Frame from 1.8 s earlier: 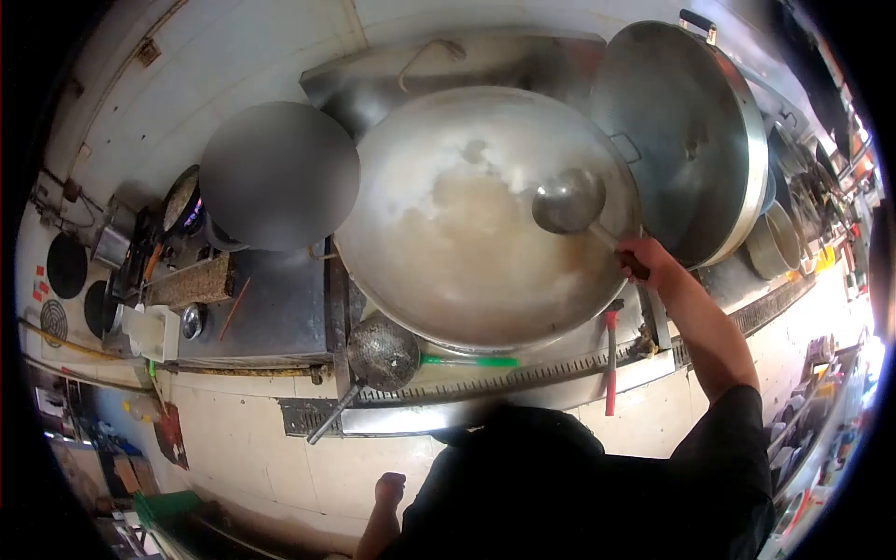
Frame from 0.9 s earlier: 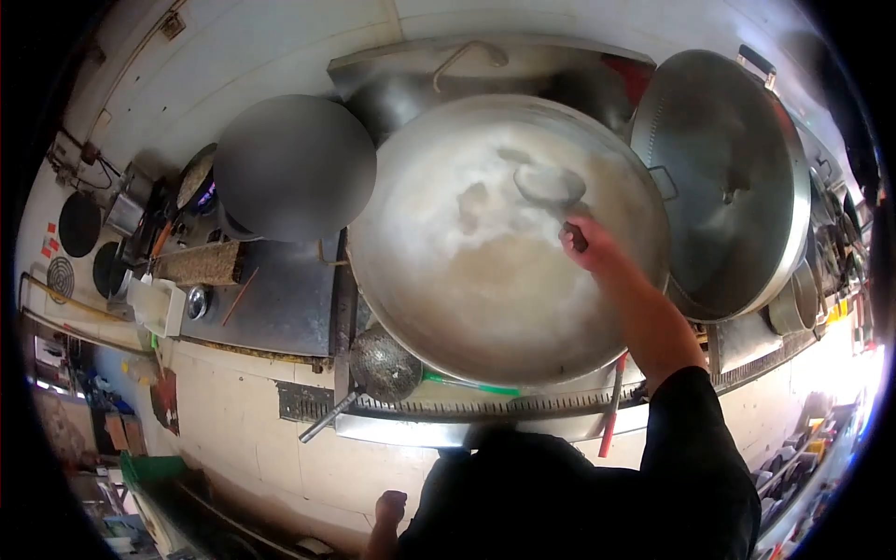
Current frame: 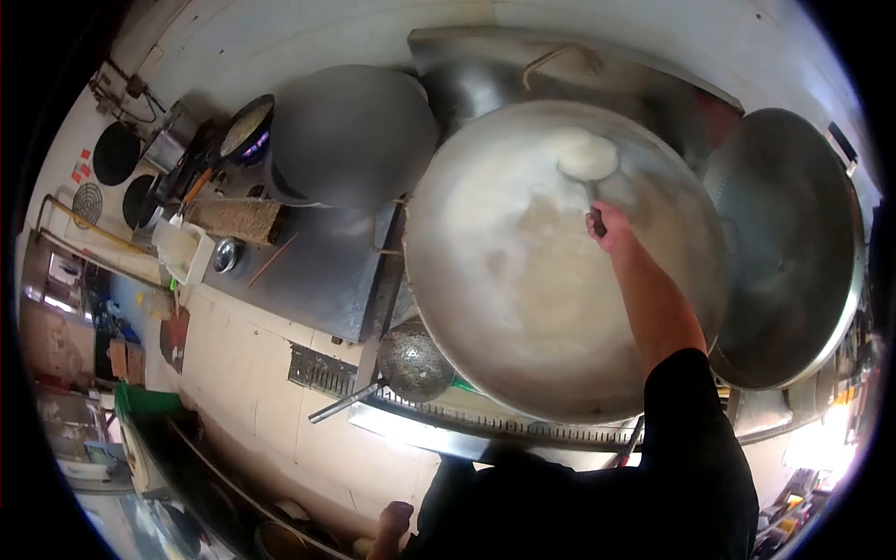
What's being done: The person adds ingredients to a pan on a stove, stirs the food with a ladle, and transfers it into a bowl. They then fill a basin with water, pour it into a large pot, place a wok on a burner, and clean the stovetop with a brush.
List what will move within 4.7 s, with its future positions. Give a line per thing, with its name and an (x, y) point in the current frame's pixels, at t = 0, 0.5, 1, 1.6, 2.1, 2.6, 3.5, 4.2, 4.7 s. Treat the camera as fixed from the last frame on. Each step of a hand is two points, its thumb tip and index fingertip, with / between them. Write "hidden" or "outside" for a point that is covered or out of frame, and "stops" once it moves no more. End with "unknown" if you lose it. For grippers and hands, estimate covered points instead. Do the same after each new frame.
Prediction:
large steel ladle: (588, 162) (485, 217) (463, 306) (355, 405) (387, 385) (387, 383) (347, 380) (344, 388) (359, 383)
long-handled metal strainer: (414, 363) (414, 363) (414, 363) (414, 380) (399, 382) (404, 376) (413, 374) stops
green-handled brush: (465, 388) (465, 388) (465, 388) (465, 388) (465, 388) (465, 388) (465, 388) (485, 412) (585, 475)
left hand: (406, 509)/(410, 510) (411, 513)/(413, 514) (388, 488)/(385, 488) (337, 440)/(338, 432) (329, 463)/(329, 456) (337, 463)/(332, 451) (362, 469)/(361, 455) (357, 472)/(356, 463) (361, 465)/(363, 456)
right hand: (594, 202)/(594, 209) (515, 271)/(519, 279) (528, 396)/(532, 396) (421, 492)/(422, 487) (447, 466)/(452, 441) (446, 477)/(451, 452) (531, 418)/(535, 411) (526, 415)/(527, 413) (620, 494)/(617, 490)

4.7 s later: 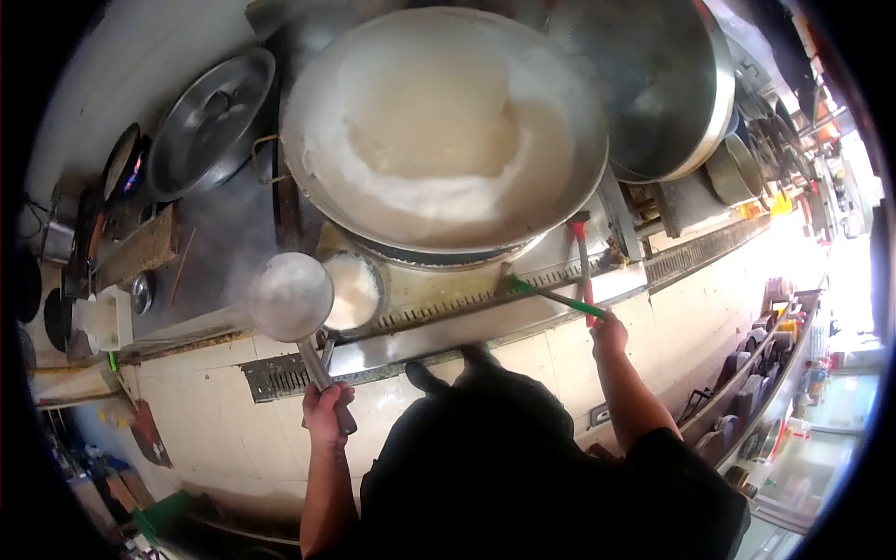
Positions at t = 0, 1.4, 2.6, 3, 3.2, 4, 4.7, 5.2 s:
large steel ladle: (293, 302) (451, 159) (539, 110) (518, 77) (507, 57) (524, 169) (419, 192) (347, 148)
green-handled brush: (554, 297) (583, 273) stops
left hand: (334, 391)/(332, 382) (388, 348)/(388, 341) (383, 419)/(380, 421) (396, 430)/(389, 428) (398, 431)/(395, 434) (394, 417)/(387, 416) (401, 434)/(398, 436) (409, 451)/(409, 452)
right hand: (602, 313)/(598, 312) (489, 286)/(491, 284) (545, 160)/(552, 164) (525, 116)/(533, 119) (537, 110)/(543, 112) (632, 190)/(625, 185) (533, 201)/(529, 197) (422, 175)/(428, 174)

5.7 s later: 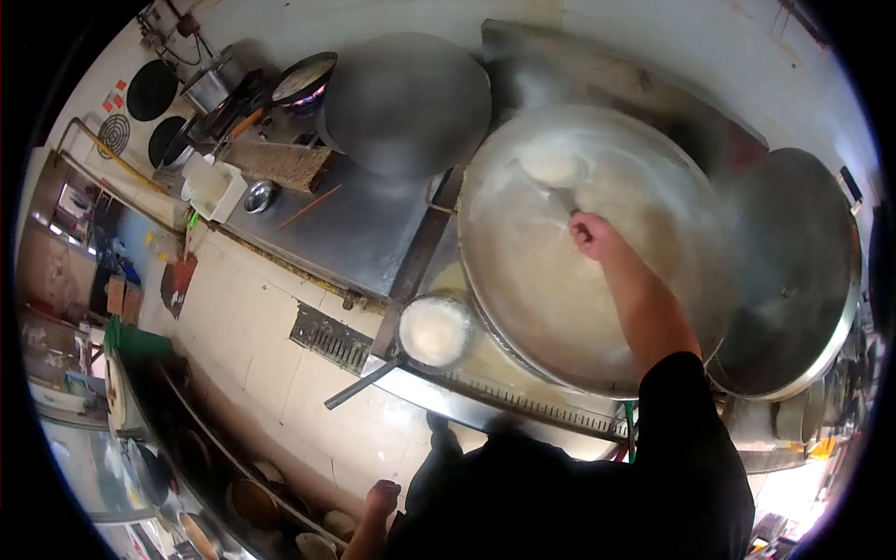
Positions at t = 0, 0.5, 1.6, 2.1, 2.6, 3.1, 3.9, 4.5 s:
large steel ladle: (553, 171) (609, 153) (426, 325) (435, 333) (427, 337) (417, 345) (623, 285) (572, 286)
long-handled metal strainer: (434, 333) (434, 333) (423, 342) (426, 341) (427, 341) (422, 346) (430, 337) (423, 344)
left hand: (399, 491)/(393, 488) (389, 463)/(389, 462) (340, 417)/(331, 415) (343, 415)/(335, 410) (342, 416)/(337, 414) (346, 416)/(339, 401) (347, 414)/(340, 399) (328, 443)/(313, 437)
right hand: (570, 221)/(578, 222) (636, 242)/(639, 247) (484, 416)/(495, 402) (494, 426)/(508, 413) (492, 431)/(505, 419) (484, 442)/(497, 428) (607, 399)/(611, 388) (600, 358)/(603, 364)

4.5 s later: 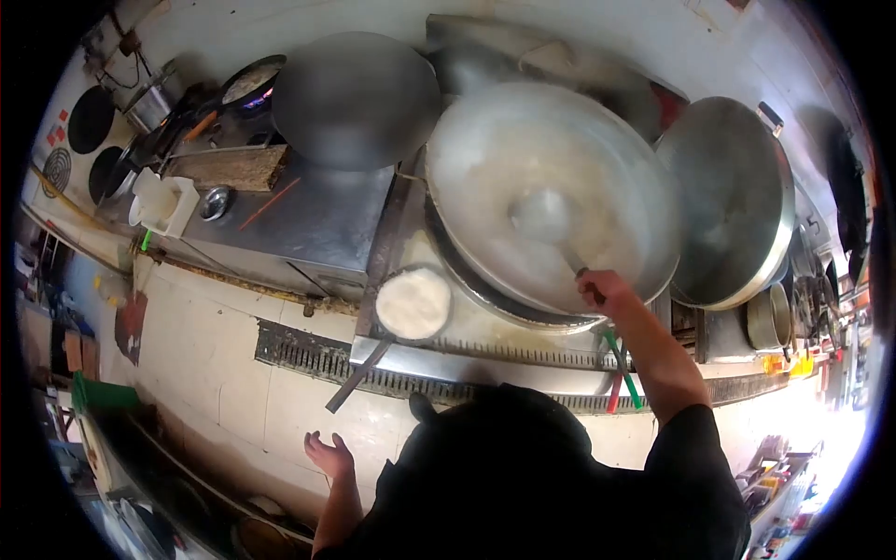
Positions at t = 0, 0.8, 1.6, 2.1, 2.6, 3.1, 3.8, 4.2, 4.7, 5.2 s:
large steel ladle: (543, 221) (402, 251) (395, 292) (388, 283) (404, 310) (400, 305) (441, 241) (652, 297) (404, 308) (346, 229)
left hand: (333, 438)/(316, 435) (349, 444)/(342, 442) (334, 440)/(333, 440) (341, 454)/(342, 456) (344, 449)/(345, 452) (344, 448)/(344, 450) (345, 450)/(345, 453) (339, 430)/(339, 433) (353, 453)/(354, 454) (345, 491)/(342, 494)
right hand: (582, 279)/(586, 283) (502, 353)/(493, 342) (451, 347)/(455, 351) (448, 335)/(443, 343) (465, 369)/(454, 377) (471, 373)/(446, 381) (487, 396)/(487, 387) (588, 425)/(593, 413) (465, 403)/(468, 397) (385, 328)/(387, 325)

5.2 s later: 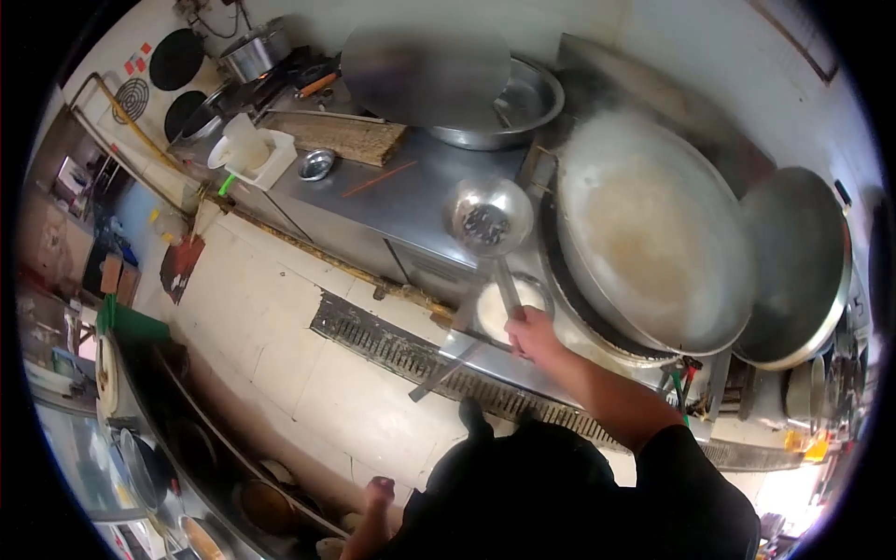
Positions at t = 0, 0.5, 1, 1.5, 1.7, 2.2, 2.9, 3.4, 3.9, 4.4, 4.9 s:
large steel ladle: (490, 223) (514, 284) (526, 314) (536, 323) (535, 324) (503, 286) (526, 291) (520, 295) (525, 297) (525, 297) hidden
left hand: (391, 481)/(386, 483) (393, 459)/(389, 458) (397, 431)/(394, 434) (534, 411)/(531, 419) (562, 394)/(560, 398) (466, 380)/(455, 371) (456, 337)/(457, 322) (459, 342)/(457, 324) (625, 474)/(634, 465) (673, 501)/(672, 492) (758, 489)/(756, 486)
right hand: (508, 327)/(510, 325) (536, 381)/(542, 377) (539, 403)/(544, 402) (605, 492)/(606, 491) (621, 530)/(622, 529) (616, 490)/(615, 491) (601, 468)/(602, 468) (599, 479)/(598, 478) (606, 532)/(607, 530) outside outside

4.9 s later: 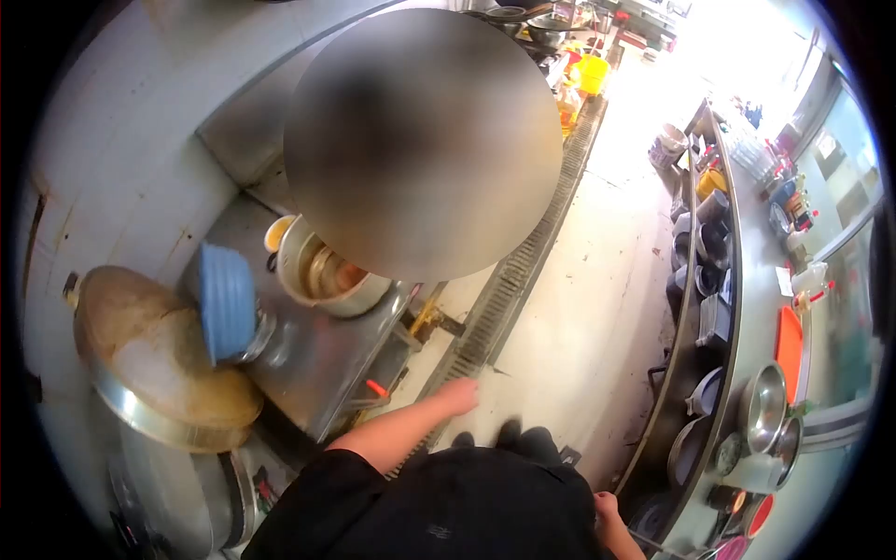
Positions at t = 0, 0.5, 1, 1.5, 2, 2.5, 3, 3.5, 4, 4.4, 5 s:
steel water basin: hidden hidden hidden (399, 48) (400, 47) (400, 49) (413, 49) (438, 60) (455, 75) (461, 137) (354, 513)
left hand: (470, 402)/(472, 394) (558, 222)/(553, 219) (507, 91)/(503, 95) (455, 72)/(454, 77) (403, 59)/(402, 66) (400, 59)/(397, 62) (417, 61)/(417, 62) (446, 72)/(445, 74) (485, 86)/(478, 92) (539, 148)/(527, 162) outside
right hand: (590, 495)/(593, 500) (628, 245)/(628, 249) (529, 89)/(528, 95) (430, 44)/(429, 48) (426, 38)/(426, 39) (425, 40)/(426, 40) (431, 35)/(431, 38) (439, 43)/(435, 44) (449, 42)/(444, 43) (428, 79)/(420, 83) (256, 404)/(246, 409)

